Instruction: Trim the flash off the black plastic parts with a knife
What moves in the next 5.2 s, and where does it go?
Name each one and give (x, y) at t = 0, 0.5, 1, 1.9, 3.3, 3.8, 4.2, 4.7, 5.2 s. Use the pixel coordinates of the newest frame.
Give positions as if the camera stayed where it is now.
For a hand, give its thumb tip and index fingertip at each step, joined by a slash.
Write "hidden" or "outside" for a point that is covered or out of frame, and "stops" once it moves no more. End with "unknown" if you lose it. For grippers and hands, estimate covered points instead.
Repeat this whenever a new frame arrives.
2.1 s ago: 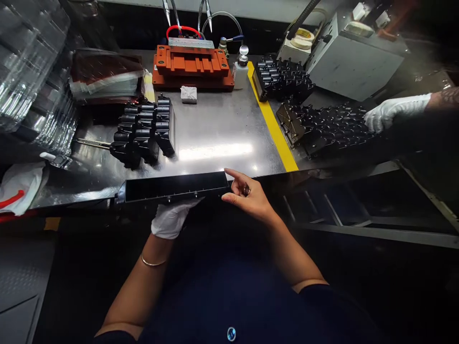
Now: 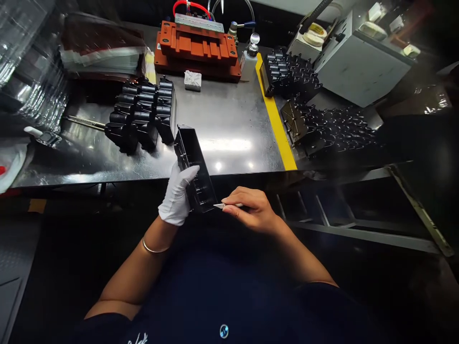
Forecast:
black plastic housing: (195, 170) (205, 186) (210, 195) (195, 213) (198, 222) (198, 220) (191, 221) (202, 200) (209, 203)
thin metal trimming knife: (229, 205) (230, 181) (236, 169) (241, 167) (233, 183) (232, 181) (234, 173) (245, 193) (248, 194)
left hand: (198, 165)/(198, 164) (214, 183)/(212, 171) (216, 192)/(217, 173) (201, 209)/(210, 199) (200, 216)/(210, 203) (200, 216)/(210, 204) (195, 201)/(209, 213) (206, 219)/(190, 196) (211, 224)/(202, 194)
right hand: (224, 208)/(220, 207) (223, 183)/(220, 181) (227, 171)/(225, 171) (234, 165)/(232, 167) (227, 181)/(226, 193) (226, 178)/(232, 196) (233, 174)/(229, 184) (221, 207)/(236, 202) (222, 215)/(241, 206)

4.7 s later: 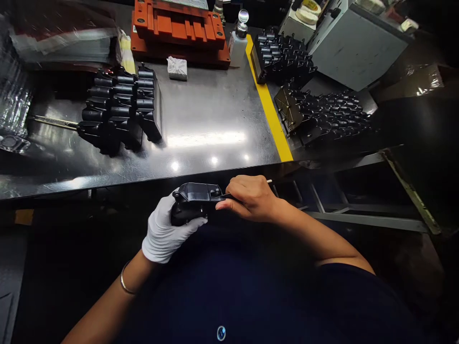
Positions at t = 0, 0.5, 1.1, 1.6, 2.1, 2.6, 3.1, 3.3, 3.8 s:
black plastic housing: (196, 201) (203, 203) (195, 209) (202, 213) (201, 217) (203, 207) (182, 191) (189, 197) (203, 212)
thin metal trimming knife: (240, 191) (243, 192) (242, 197) (241, 206) (228, 201) (232, 196) (222, 182) (229, 182) (242, 175)
left hand: (201, 220)/(182, 197) (207, 225)/(195, 193) (194, 216)/(186, 202) (196, 225)/(195, 202) (200, 215)/(205, 199) (203, 217)/(204, 192) (192, 190)/(192, 185) (194, 198)/(198, 190) (205, 205)/(208, 195)
right hand: (215, 208)/(231, 201) (217, 217)/(237, 204) (226, 198)/(228, 205) (231, 219)/(244, 219) (219, 224)/(227, 202) (219, 218)/(219, 201) (219, 186)/(214, 184) (230, 184)/(221, 178) (239, 179)/(237, 185)

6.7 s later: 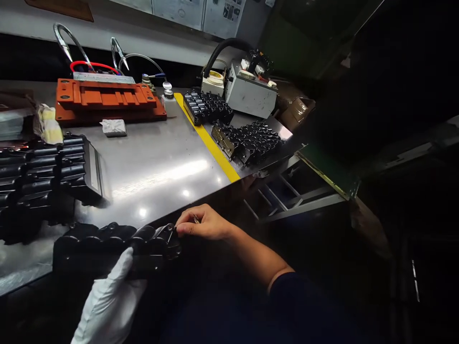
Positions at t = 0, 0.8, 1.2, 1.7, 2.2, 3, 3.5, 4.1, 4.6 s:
black plastic housing: hidden (138, 259) (135, 252) (145, 256) (149, 260) (145, 254) (137, 258) (126, 260) (129, 281)
thin metal trimming knife: (184, 226) (184, 254) (183, 234) (182, 225) (206, 238) (176, 227) (178, 236) (175, 231) (182, 208)
right hand: (174, 232)/(175, 232) (176, 299)/(191, 255) (168, 266)/(184, 240) (175, 229)/(179, 228) (195, 259)/(205, 260) (175, 226)/(168, 233) (174, 240)/(169, 244) (168, 235)/(161, 235) (174, 213)/(171, 219)

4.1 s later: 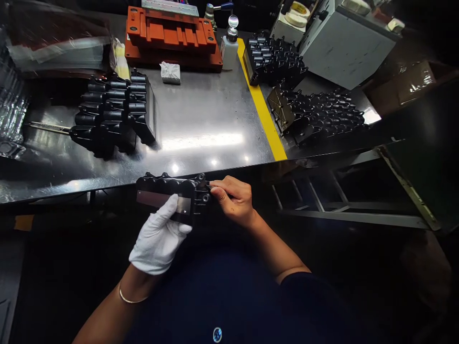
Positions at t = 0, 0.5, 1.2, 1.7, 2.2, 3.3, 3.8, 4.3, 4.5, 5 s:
black plastic housing: (173, 198) (174, 214) (139, 200) (159, 196) (158, 193) (186, 194) (185, 194) (205, 200) (200, 203) (199, 230)
thin metal trimming knife: (217, 188) (224, 169) (212, 203) (227, 173) (230, 195) (249, 182) (249, 179) (245, 206) (230, 199) (222, 208)
left hand: (176, 203)/(179, 195) (176, 210)/(164, 210) (183, 208)/(158, 184) (186, 198)/(181, 197) (188, 199)/(187, 198) (197, 194)/(201, 197) (196, 191)/(199, 195) unknown
right hand: (211, 189)/(203, 188) (217, 172)/(211, 177) (208, 202)/(206, 214) (219, 180)/(216, 175) (213, 195)/(216, 201) (215, 225)/(234, 203) (214, 221)/(235, 200) (214, 218)/(210, 185) (208, 213)/(209, 186) (212, 209)/(207, 211)

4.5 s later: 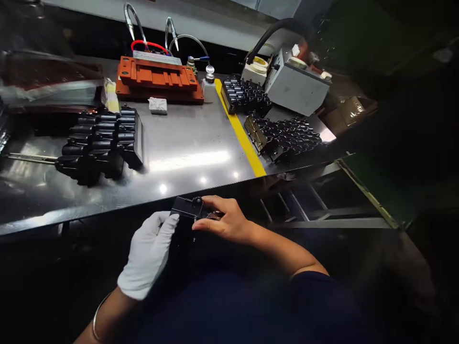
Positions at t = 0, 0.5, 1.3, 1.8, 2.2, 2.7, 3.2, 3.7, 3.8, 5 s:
black plastic housing: (185, 222) (186, 250) (183, 249) (183, 249) (185, 250) (183, 247) (186, 246) (186, 239) (186, 236) (183, 237)
thin metal trimming knife: (213, 215) (207, 225) (199, 222) (199, 227) (200, 232) (200, 229) (202, 232) (202, 227) (203, 222) (202, 223)
left hand: (180, 214)/(178, 222) (188, 227)/(179, 243) (180, 225)/(175, 237) (180, 225)/(175, 236) (180, 226)/(175, 238) (178, 223)/(174, 235) (181, 222)/(176, 234) (179, 215)/(174, 231) (178, 212)/(172, 231) (177, 205)/(178, 224)
right hand: (193, 231)/(193, 205) (197, 227)/(193, 230) (197, 222)/(197, 230) (198, 227)/(199, 238) (198, 233)/(204, 246) (200, 229)/(201, 239) (201, 245)/(207, 243) (193, 240)/(209, 233) (193, 236)/(204, 228) (200, 224)/(202, 232)

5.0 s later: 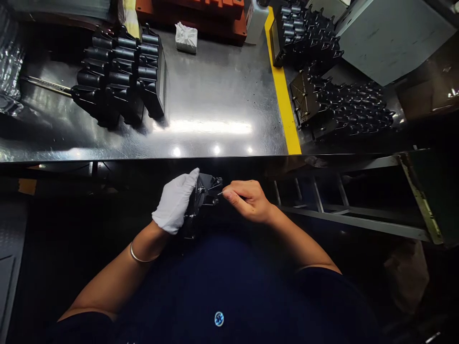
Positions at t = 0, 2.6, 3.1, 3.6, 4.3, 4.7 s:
black plastic housing: (201, 201) (174, 68) stops
black plastic housing: (304, 97) (298, 88) (237, 136) (208, 166) (204, 165) (204, 166)
thin metal trimming knife: (225, 192) (322, 124) (261, 159) (250, 147) (251, 141) (252, 141)
left hand: (200, 167)/(198, 188) (139, 127)/(100, 105) (224, 160)/(219, 152) (203, 172)/(203, 163) stops
right hand: (224, 193)/(223, 201) (301, 98)/(308, 97) (250, 160)/(249, 155) (230, 138)/(232, 143) (224, 134)/(228, 141) (226, 134)/(232, 141)

